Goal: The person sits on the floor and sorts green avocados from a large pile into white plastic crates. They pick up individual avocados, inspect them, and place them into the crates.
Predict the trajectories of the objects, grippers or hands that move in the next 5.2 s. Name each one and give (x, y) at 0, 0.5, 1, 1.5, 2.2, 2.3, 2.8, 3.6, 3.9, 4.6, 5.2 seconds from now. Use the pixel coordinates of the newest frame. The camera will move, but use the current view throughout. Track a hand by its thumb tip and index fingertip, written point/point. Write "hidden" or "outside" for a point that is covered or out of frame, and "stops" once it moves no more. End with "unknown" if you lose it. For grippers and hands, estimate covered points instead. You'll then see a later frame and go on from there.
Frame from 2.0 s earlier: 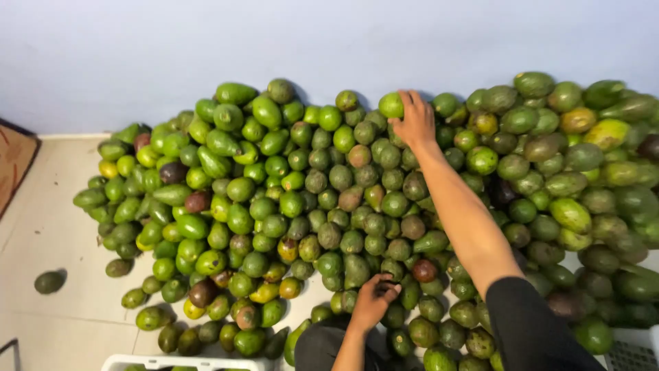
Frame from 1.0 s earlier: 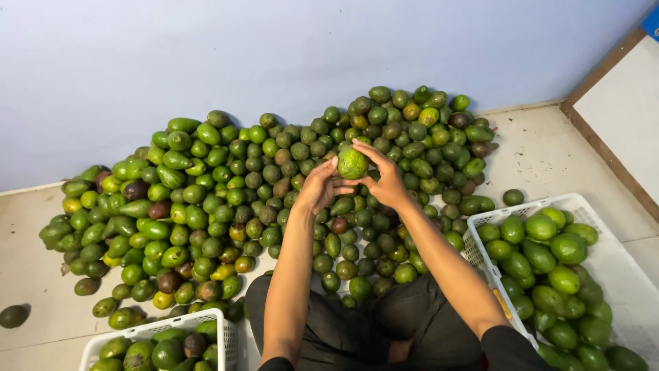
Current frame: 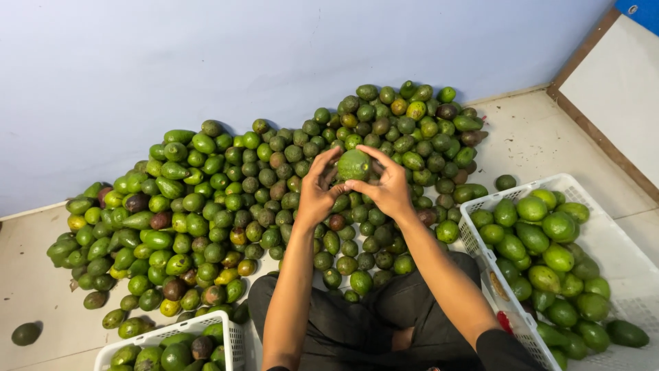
left hand: (351, 184)/(339, 147) (349, 174)/(345, 151) (353, 187)/(340, 141) (355, 203)/(344, 150) (367, 195)/(340, 152) (368, 194)/(342, 153) (356, 186)/(338, 157) (373, 198)/(343, 153) (365, 187)/(339, 147) (369, 199)/(345, 157) (365, 198)/(344, 162)
right hand: (347, 184)/(360, 148) (344, 193)/(355, 151) (369, 161)/(358, 165) (366, 184)/(367, 154) (367, 186)/(374, 151) (362, 187)/(374, 153) (371, 172)/(376, 156) (365, 173)/(373, 158) (354, 184)/(372, 160) (352, 185)/(364, 169) (349, 191)/(366, 173)

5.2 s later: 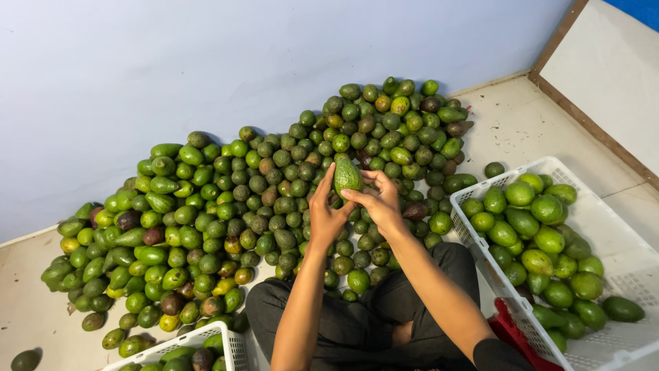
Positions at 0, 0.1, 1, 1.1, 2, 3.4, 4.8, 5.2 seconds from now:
ridged green avocado: (348, 178) (348, 178) (378, 203) (410, 203) (546, 235) hidden (586, 309) (586, 309)
round glossy green avocado: (239, 148) (239, 148) (239, 148) (239, 148) (239, 148) (234, 144) (346, 176) (355, 183)
left hand: (356, 197)/(332, 163) (356, 198)/(332, 164) (385, 234)/(361, 189) (386, 243)/(367, 201) (334, 277)/(327, 260) (341, 260)/(340, 260) (334, 205)/(339, 197) (359, 193)/(349, 168)
right hand: (339, 192)/(355, 173) (338, 192)/(355, 173) (374, 221)/(385, 192) (405, 222)/(425, 194) (524, 232)/(546, 219) (249, 149)/(236, 141) (343, 197)/(366, 165) (351, 203)/(368, 172)

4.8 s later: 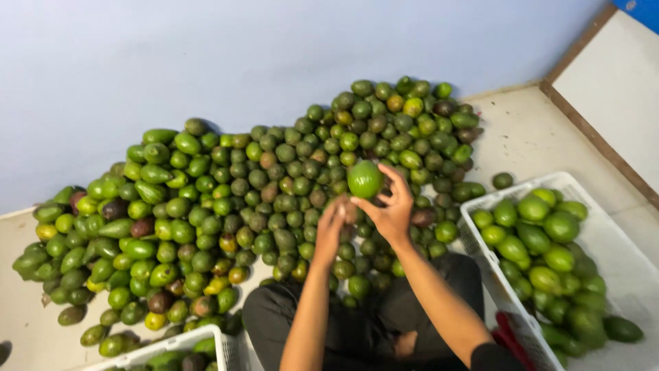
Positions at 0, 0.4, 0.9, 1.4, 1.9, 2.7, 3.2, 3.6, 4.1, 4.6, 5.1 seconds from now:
round glossy green avocado: (364, 179) (386, 193) (386, 199) (383, 198) (387, 181) (382, 187) (383, 192) (381, 192) (375, 188) (365, 190) (376, 190)
left hand: (343, 207)/(346, 197) (376, 198)/(364, 170) (375, 204)/(362, 172) (370, 204)/(367, 166) (344, 195)/(354, 168) (365, 195)/(369, 167) (377, 207)/(367, 166) (376, 207)/(362, 166) (372, 202)/(350, 164) (364, 203)/(339, 171) (370, 203)/(352, 166)
right hand: (354, 200)/(381, 168) (366, 208)/(387, 177) (368, 217)/(386, 178) (387, 194)/(376, 182) (377, 192)/(391, 157) (383, 182)/(374, 170) (374, 197)/(375, 170) (374, 196)/(376, 171) (363, 199)/(381, 168) (362, 193)/(361, 182) (354, 204)/(380, 179)

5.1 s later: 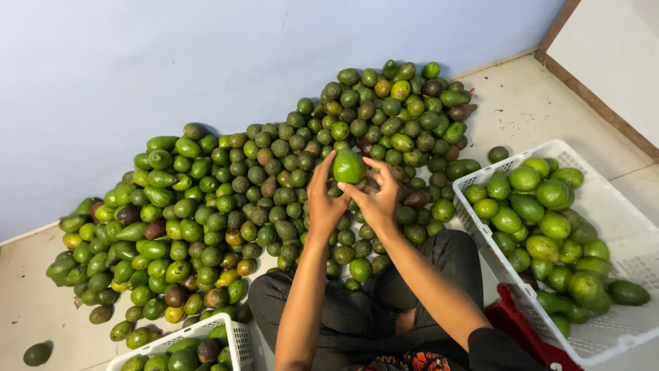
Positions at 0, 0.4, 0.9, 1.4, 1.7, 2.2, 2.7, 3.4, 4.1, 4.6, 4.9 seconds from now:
round glossy green avocado: (348, 168) (338, 170) (341, 171) (343, 179) (348, 183) (376, 189) (564, 204) (596, 212) stops
left hand: (353, 184)/(332, 150) (348, 188)/(322, 154) (353, 193)/(325, 155) (354, 196)/(328, 165) (355, 198)/(332, 169) (362, 216)/(342, 182) (294, 241)/(289, 237) (321, 245)/(320, 237) (332, 243)/(331, 237) (334, 239)/(335, 231) (337, 233)/(338, 230)
right hand: (338, 186)/(361, 160) (353, 172)/(349, 168) (346, 178)/(348, 163) (346, 187)/(359, 166) (341, 194)/(355, 168) (371, 198)/(389, 173) (550, 203)/(585, 201) (464, 210)/(477, 194) (300, 186)/(296, 172) (255, 162)/(251, 141) (257, 163)/(252, 141)

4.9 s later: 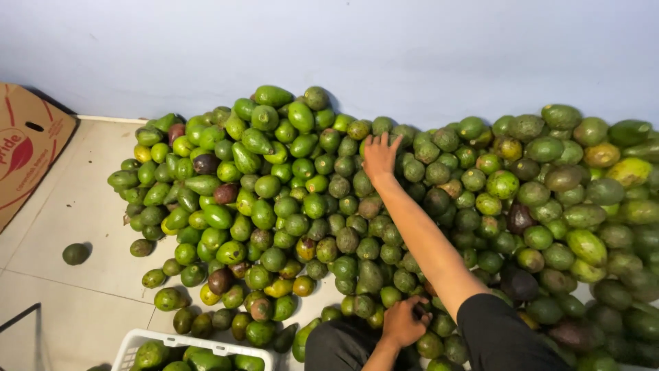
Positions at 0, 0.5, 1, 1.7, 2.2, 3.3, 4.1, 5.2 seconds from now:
pear-shaped green avocado: (370, 148) (447, 228) (575, 361) outside outside outside outside outside
left hand: (431, 314)/(429, 303) (417, 311)/(423, 300) (458, 334)/(452, 316) outside/(561, 338) outside/(563, 332) outside outside outside/(562, 347)
right hand: (362, 164)/(371, 136) (437, 243)/(456, 214) (535, 369)/(587, 317) outside/(608, 339) outside/(615, 358) outside outside/(597, 353) outside

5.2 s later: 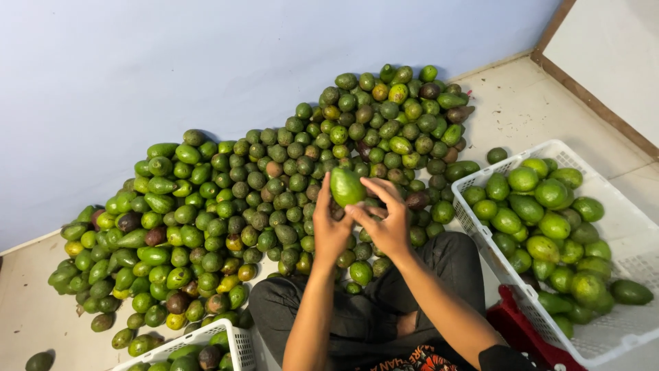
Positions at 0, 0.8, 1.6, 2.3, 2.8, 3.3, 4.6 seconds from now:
pear-shaped green avocado: (347, 188) (348, 171) (336, 177) (394, 194) (546, 225) (553, 192) (553, 192)
left hand: (362, 205)/(328, 172) (334, 182)/(331, 166) (334, 191)/(324, 170) (342, 218)/(337, 195) (302, 245)/(306, 241) (308, 249)/(311, 245) (330, 243)/(330, 245)
right hand: (345, 207)/(360, 179) (343, 190)/(366, 163) (344, 185)/(345, 169) (408, 210)/(410, 201) (554, 237)/(552, 231) (552, 233)/(531, 222) (344, 194)/(339, 188)

